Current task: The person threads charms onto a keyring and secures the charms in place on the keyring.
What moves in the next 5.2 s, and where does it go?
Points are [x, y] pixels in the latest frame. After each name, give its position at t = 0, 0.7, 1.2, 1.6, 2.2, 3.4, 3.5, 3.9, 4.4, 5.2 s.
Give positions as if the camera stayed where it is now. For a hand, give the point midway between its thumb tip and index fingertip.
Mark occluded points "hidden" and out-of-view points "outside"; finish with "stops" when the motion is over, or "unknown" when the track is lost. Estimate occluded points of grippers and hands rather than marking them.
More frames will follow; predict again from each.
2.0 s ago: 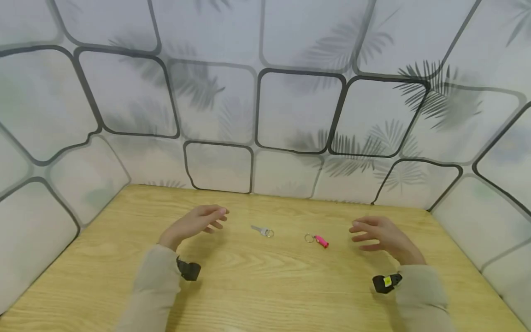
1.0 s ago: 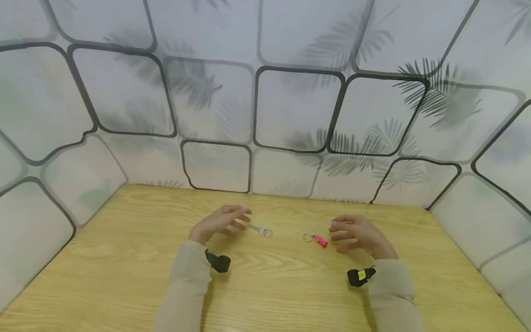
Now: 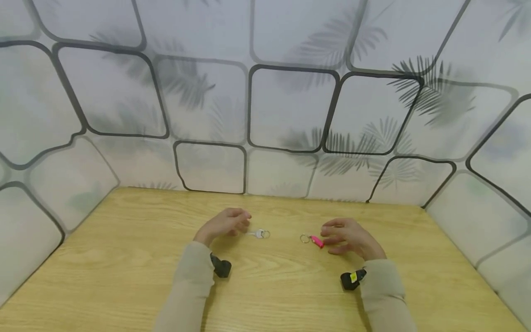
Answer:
pink charm with ring: [315, 241] [315, 241] [315, 240] [316, 240] [319, 239] [331, 242] stops
left hand: [249, 216] [249, 229] [251, 233] [250, 234] [255, 236] [253, 226] stops
right hand: [322, 230] [319, 238] [317, 239] [317, 240] [316, 237] [319, 235] [318, 235] [317, 230] stops

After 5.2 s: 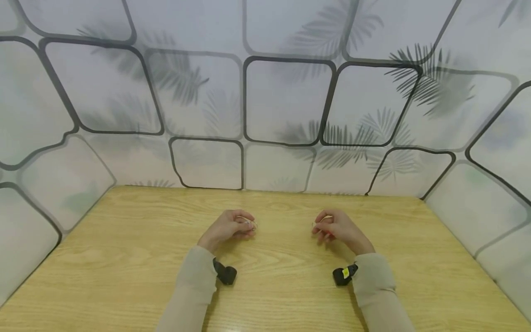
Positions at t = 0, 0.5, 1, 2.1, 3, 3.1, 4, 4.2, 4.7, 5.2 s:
silver key with ring: [251, 224] [253, 226] [256, 226] [261, 224] [273, 228] [274, 228] [278, 230] [278, 230] stops
pink charm with ring: [326, 235] [326, 236] [325, 237] [316, 239] [308, 241] [308, 241] [300, 245] [301, 245] [303, 241] [303, 237]
left hand: [253, 223] [256, 224] [257, 224] [267, 225] [275, 227] [275, 227] [283, 231] stops
right hand: [315, 224] [314, 222] [312, 223] [301, 226] [293, 231] [292, 231] [284, 237] [285, 234] [288, 230] [290, 226]

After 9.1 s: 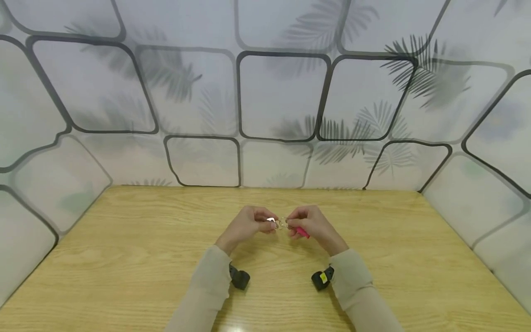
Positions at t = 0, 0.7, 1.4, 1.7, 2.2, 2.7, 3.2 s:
silver key with ring: [272, 221] [273, 225] [268, 220] [267, 220] [269, 223] [271, 228] [289, 231]
left hand: [277, 222] [279, 226] [273, 220] [272, 219] [270, 220] [267, 225] [266, 226]
right hand: [286, 222] [287, 220] [288, 222] [290, 224] [297, 223] [301, 224] [308, 224]

